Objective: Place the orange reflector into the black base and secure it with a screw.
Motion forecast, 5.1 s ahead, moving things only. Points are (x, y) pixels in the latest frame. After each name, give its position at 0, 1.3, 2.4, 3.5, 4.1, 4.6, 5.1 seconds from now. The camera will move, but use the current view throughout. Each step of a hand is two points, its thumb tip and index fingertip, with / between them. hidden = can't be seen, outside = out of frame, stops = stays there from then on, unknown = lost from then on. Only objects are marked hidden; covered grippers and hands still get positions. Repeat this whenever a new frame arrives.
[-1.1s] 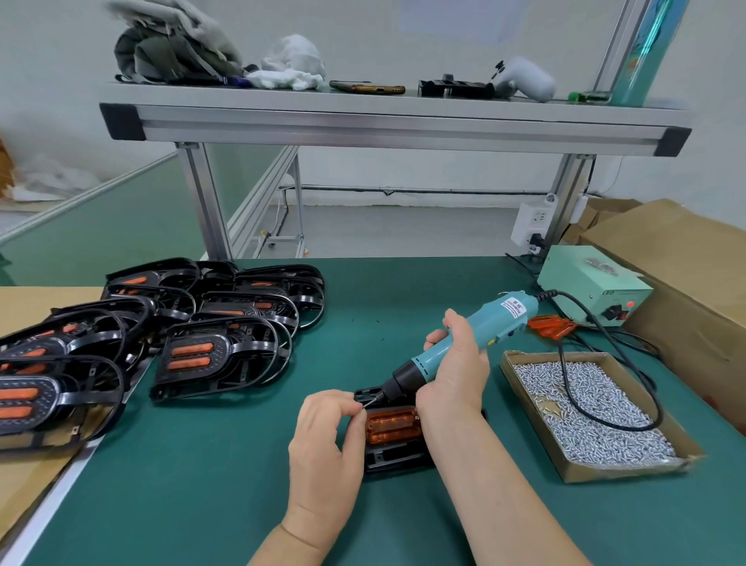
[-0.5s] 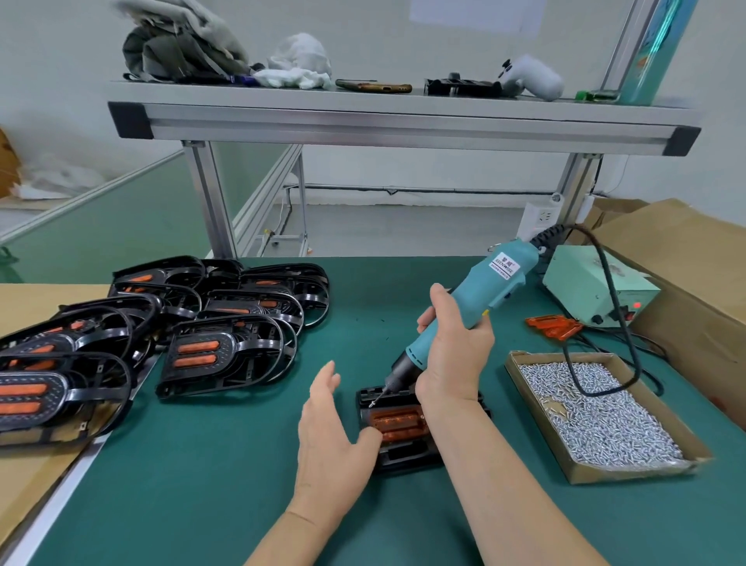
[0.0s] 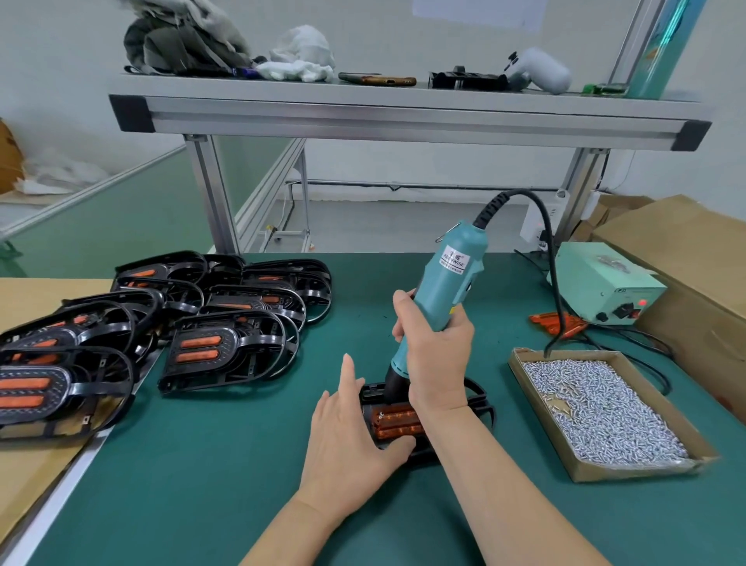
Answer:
teal electric screwdriver: (436, 303) (430, 313) (590, 345) (582, 356) stops
black base with orange reflector: (414, 422) (409, 426) (425, 418) (425, 419) (422, 419) (411, 387) (386, 381)
left hand: (407, 437)/(344, 348) (413, 435)/(348, 355) (407, 435)/(348, 352) (407, 436)/(351, 353) (408, 432)/(347, 351) (379, 398)/(346, 360) (323, 384)/(328, 372)
right hand: (398, 293)/(408, 305) (393, 307)/(406, 327) (585, 325)/(588, 330) (505, 360)/(529, 324) (478, 453)/(428, 392) (456, 400)/(439, 376) (449, 395)/(432, 348)

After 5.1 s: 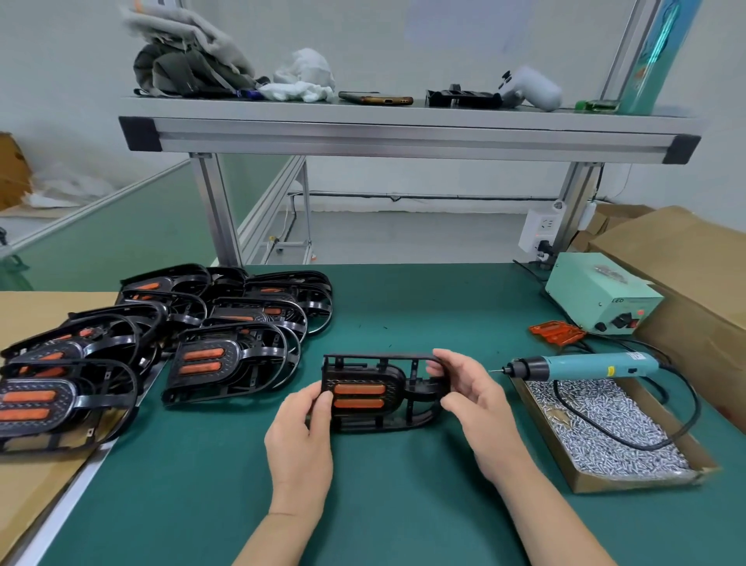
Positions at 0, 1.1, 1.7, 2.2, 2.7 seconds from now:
black base with orange reflector: (386, 392) (237, 375) (229, 395) (225, 387) (232, 394)
left hand: (324, 395)/(329, 383) (160, 378)/(178, 383) (157, 389)/(162, 370) (246, 390)/(180, 359) (254, 397)/(193, 359)
right hand: (449, 405)/(432, 358) (376, 426)/(359, 384) (303, 415)/(281, 375) (295, 415)/(269, 361) (315, 423)/(304, 370)

